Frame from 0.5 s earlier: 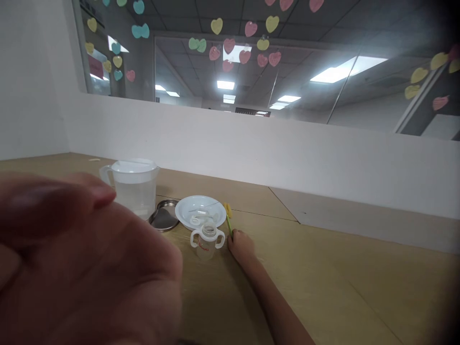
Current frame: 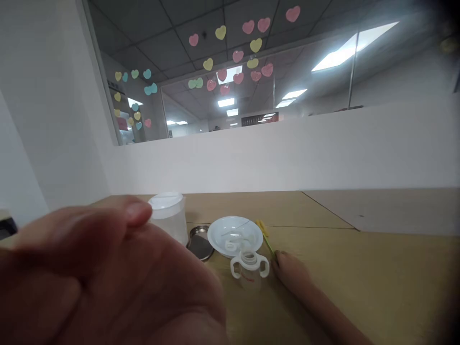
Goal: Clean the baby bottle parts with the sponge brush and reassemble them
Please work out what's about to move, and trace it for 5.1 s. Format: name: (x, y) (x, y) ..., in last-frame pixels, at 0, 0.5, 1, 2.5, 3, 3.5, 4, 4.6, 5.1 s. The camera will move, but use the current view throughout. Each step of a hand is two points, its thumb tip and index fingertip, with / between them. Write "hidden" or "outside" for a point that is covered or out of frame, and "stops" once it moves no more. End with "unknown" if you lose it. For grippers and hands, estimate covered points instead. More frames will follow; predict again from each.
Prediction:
yellow sponge brush with green handle: (267, 241) (269, 241) (286, 217) (275, 225) (268, 224) (259, 226) (260, 226) (253, 232) (254, 231)
clear straw assembly with white weight: hidden hidden hidden hidden hidden (240, 224) (246, 213) (238, 212) (201, 249)
right hand: (278, 260)/(278, 265) (284, 262)/(279, 260) (294, 239)/(289, 239) (287, 245)/(282, 242) (284, 244)/(277, 240) (278, 248)/(271, 243) (279, 247)/(272, 241) (276, 252)/(267, 245) (279, 250)/(271, 244)

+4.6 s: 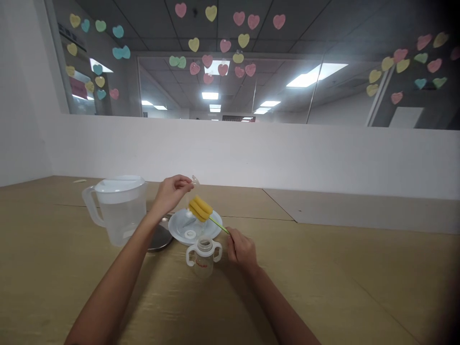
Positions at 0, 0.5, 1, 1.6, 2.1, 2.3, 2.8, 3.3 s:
yellow sponge brush with green handle: (212, 218) (214, 218) (215, 217) (220, 215) (219, 215) (226, 216) (227, 214) (223, 210)
clear straw assembly with white weight: (193, 192) (154, 234) (157, 231) (152, 231) (152, 231) (152, 231) hidden hidden
clear bottle cap: hidden hidden hidden (203, 221) (207, 187) (215, 188) (219, 198) (164, 215)
left hand: (195, 186)/(192, 185) (158, 223)/(160, 222) (161, 224)/(163, 223) (203, 226)/(206, 219) (203, 184)/(203, 178) (212, 189)/(214, 178) (213, 201)/(217, 183) (159, 216)/(166, 209)
right hand: (229, 236)/(222, 230) (232, 235)/(226, 230) (232, 235)/(227, 230) (235, 234)/(230, 230) (231, 236)/(225, 227) (233, 234)/(229, 225) stops

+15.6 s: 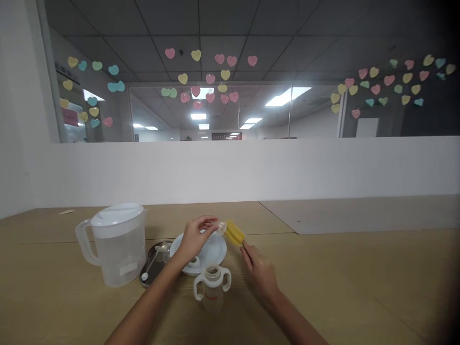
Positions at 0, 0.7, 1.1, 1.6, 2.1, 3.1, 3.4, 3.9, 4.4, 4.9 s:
yellow sponge brush with green handle: (243, 243) (252, 246) (252, 247) (251, 241) (227, 256) (240, 238) (239, 239) (242, 235) (233, 233) (238, 229)
clear silicone nipple: (221, 228) (161, 258) (165, 254) hidden hidden hidden hidden hidden hidden hidden
white screw collar ring: (193, 262) (193, 262) (193, 262) (196, 261) (188, 251) (164, 258) (164, 263) (159, 271) stops
clear baby bottle with white handles: (213, 288) (213, 288) (213, 288) (213, 288) (213, 288) (213, 288) (213, 288) (213, 288) (213, 290) (216, 297)
left hand: (216, 224)/(216, 217) (162, 257)/(167, 251) (172, 250)/(175, 246) (198, 255)/(195, 256) (192, 258)/(188, 243) (166, 254)/(164, 252) (167, 262)/(163, 259) (166, 254)/(169, 240) (220, 296)/(205, 253) (216, 294)/(208, 256)
right hand: (244, 249)/(240, 242) (255, 251)/(253, 251) (256, 254)/(253, 251) (254, 247)/(252, 242) (237, 263)/(230, 254) (247, 248)/(244, 245) (246, 248)/(243, 246) (249, 251)/(247, 241) (247, 256)/(243, 248) (249, 249)/(247, 243)

